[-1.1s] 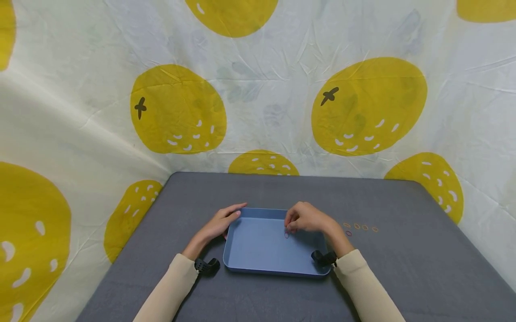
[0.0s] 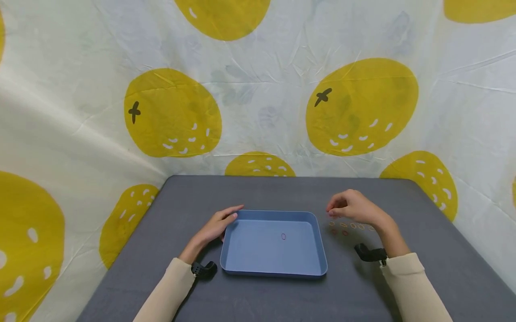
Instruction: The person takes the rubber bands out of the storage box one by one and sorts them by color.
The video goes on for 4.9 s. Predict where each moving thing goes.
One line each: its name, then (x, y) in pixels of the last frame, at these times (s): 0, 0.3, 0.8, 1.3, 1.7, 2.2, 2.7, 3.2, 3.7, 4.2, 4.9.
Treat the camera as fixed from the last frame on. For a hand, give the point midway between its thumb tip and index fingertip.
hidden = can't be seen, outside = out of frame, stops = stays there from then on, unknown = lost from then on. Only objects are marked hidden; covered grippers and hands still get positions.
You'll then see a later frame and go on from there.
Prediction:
red rubber band: (330, 217) (345, 225) (355, 231) stops
right hand: (335, 215) (351, 221) (362, 229) (364, 233) (364, 234) (362, 233) (362, 232) (359, 227) (349, 221) (318, 215) (284, 228)

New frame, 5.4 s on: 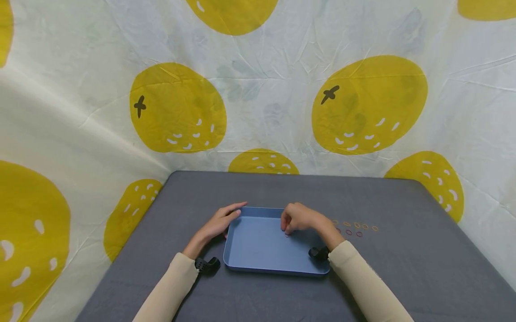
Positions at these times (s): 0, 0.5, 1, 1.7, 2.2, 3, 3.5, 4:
red rubber band: (286, 233) (286, 233) (291, 224) (327, 216) (362, 226) (369, 234) stops
right hand: (291, 233) (292, 233) (297, 222) (334, 216) (368, 223) (377, 234) (376, 229) (367, 221)

